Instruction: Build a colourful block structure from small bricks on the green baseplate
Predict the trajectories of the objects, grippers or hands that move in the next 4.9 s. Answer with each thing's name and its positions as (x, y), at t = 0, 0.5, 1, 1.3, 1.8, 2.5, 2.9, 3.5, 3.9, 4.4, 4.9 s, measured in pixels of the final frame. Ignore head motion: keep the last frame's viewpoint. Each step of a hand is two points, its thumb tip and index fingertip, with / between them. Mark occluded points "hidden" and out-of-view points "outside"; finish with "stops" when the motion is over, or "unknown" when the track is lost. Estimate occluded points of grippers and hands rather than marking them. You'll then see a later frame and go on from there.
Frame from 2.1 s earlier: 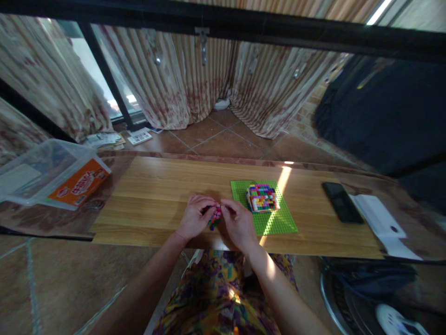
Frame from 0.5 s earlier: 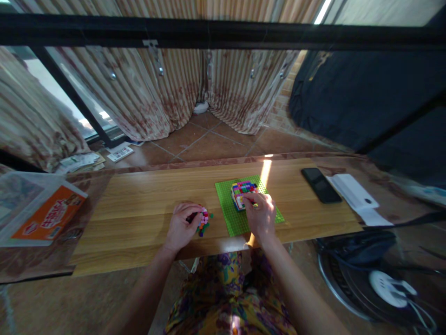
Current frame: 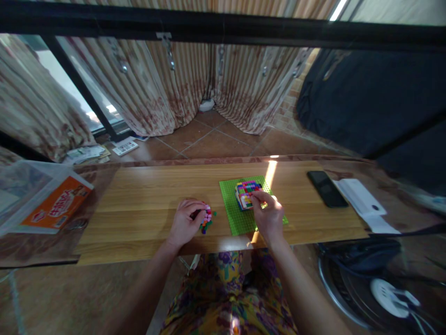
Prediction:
small green brick: (214, 214) (214, 214) (214, 214) (214, 214) (214, 215) (254, 196) (249, 196) (252, 195) (252, 195) (253, 194) hidden
right hand: (254, 197)/(251, 197) (250, 195)/(251, 192) (252, 197)/(252, 194) (223, 215)/(217, 214) (217, 215)/(214, 217) (257, 198)/(255, 197) (253, 197)/(249, 197) (254, 197)/(252, 195) (252, 195)/(253, 193) (253, 195)/(253, 191) (241, 207)/(237, 204)

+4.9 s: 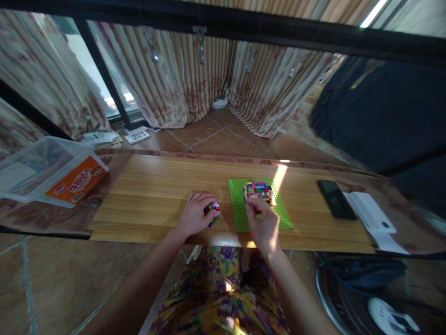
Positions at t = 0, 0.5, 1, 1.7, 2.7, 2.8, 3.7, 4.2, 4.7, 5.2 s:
small dark brick: hidden hidden (220, 211) (226, 213) (264, 194) (262, 195) (264, 193) (263, 193) hidden hidden
left hand: (214, 211)/(219, 204) (213, 212)/(220, 204) (218, 220)/(222, 206) (221, 222)/(222, 207) (220, 218)/(222, 208) stops
right hand: (249, 205)/(246, 202) (222, 210)/(217, 210) (223, 212)/(219, 212) (229, 213)/(224, 216) (266, 196)/(262, 197) (265, 196)/(262, 197) (264, 195)/(264, 194) (263, 194)/(264, 193) (245, 208)/(241, 205) (224, 212)/(219, 212)

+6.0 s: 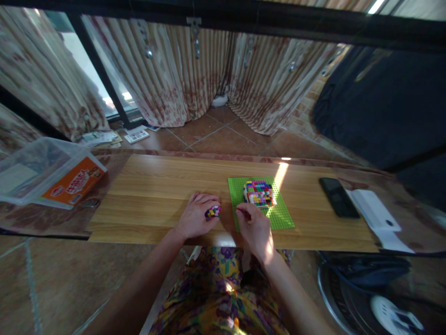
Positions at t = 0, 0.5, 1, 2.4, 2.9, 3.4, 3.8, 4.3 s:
pile of small colourful bricks: (213, 212) (213, 212) (213, 212) (213, 212) (213, 212) (213, 212) (213, 212) (222, 209)
small red brick: (237, 208) (270, 200) (264, 195) (268, 192) hidden hidden hidden hidden
small magenta brick: hidden hidden hidden hidden (219, 209) (221, 211) (224, 212) (256, 207)
left hand: (216, 219)/(221, 208) (216, 218)/(221, 208) (217, 218)/(222, 208) (216, 218)/(221, 208) (214, 219)/(220, 208) (215, 217)/(220, 208) (216, 215)/(220, 207) (226, 210)/(228, 204)
right hand: (240, 211)/(236, 210) (273, 202)/(271, 201) (268, 197)/(265, 197) (268, 194)/(269, 192) (223, 210)/(217, 208) (224, 211)/(222, 213) (227, 212)/(223, 215) (258, 211)/(255, 205)

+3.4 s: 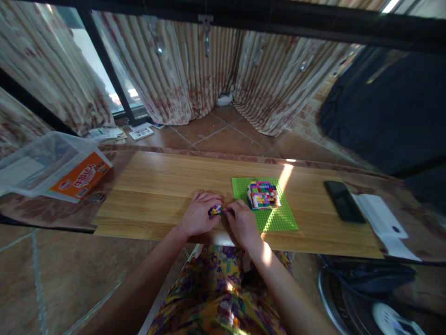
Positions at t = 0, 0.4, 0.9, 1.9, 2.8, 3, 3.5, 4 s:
pile of small colourful bricks: (215, 210) (215, 210) (226, 209) (230, 205) stops
small magenta brick: (224, 210) (227, 211) (260, 207) (271, 195) (271, 196) (272, 196) (275, 192) (271, 194)
left hand: (218, 216)/(223, 207) (219, 214)/(224, 207) (230, 209)/(231, 204) (232, 205)/(233, 202) stops
right hand: (227, 210)/(225, 212) (230, 211)/(226, 215) (262, 211)/(259, 205) (277, 198)/(273, 195) (275, 198)/(271, 196) (278, 197)/(273, 197) (280, 197)/(273, 194) (273, 195)/(271, 197)

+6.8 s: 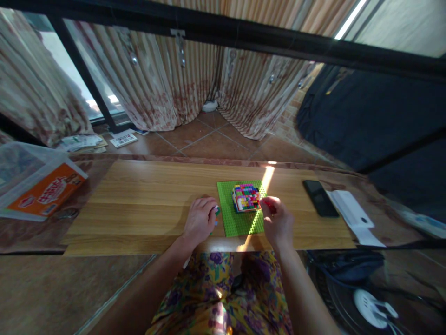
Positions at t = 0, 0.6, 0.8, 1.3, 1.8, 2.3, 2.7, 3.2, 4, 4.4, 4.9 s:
small light blue brick: (217, 223) (217, 223) (217, 223) (217, 223) (217, 223) (218, 220) (219, 217) (221, 213) (220, 211) (246, 209) (267, 201)
left hand: (214, 210)/(219, 208) (214, 210)/(219, 208) (215, 210)/(220, 208) (214, 210)/(219, 207) (212, 209)/(218, 207) (206, 206)/(214, 201) (207, 208)/(214, 202) (218, 213)/(222, 214) (217, 214)/(219, 217) stops
right hand: (261, 202)/(261, 203) (259, 197)/(257, 198) (259, 197)/(257, 198) (258, 197)/(257, 196) (259, 197)/(260, 196) (217, 227)/(212, 223) (218, 220)/(214, 221) (224, 213)/(219, 212) (226, 214)/(218, 211) (245, 211)/(246, 206) (267, 203)/(267, 202)

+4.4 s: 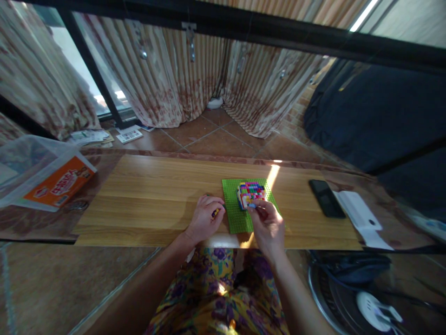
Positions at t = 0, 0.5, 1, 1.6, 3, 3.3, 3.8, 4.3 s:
small light blue brick: (252, 206) (272, 199) (267, 197) (266, 195) (265, 195) hidden hidden hidden
right hand: (251, 208)/(252, 203) (273, 201)/(272, 200) (267, 198)/(265, 196) (266, 198)/(265, 194) (266, 199)/(264, 197) (228, 211)/(221, 204) (225, 209)/(218, 204) (231, 208)/(228, 206)

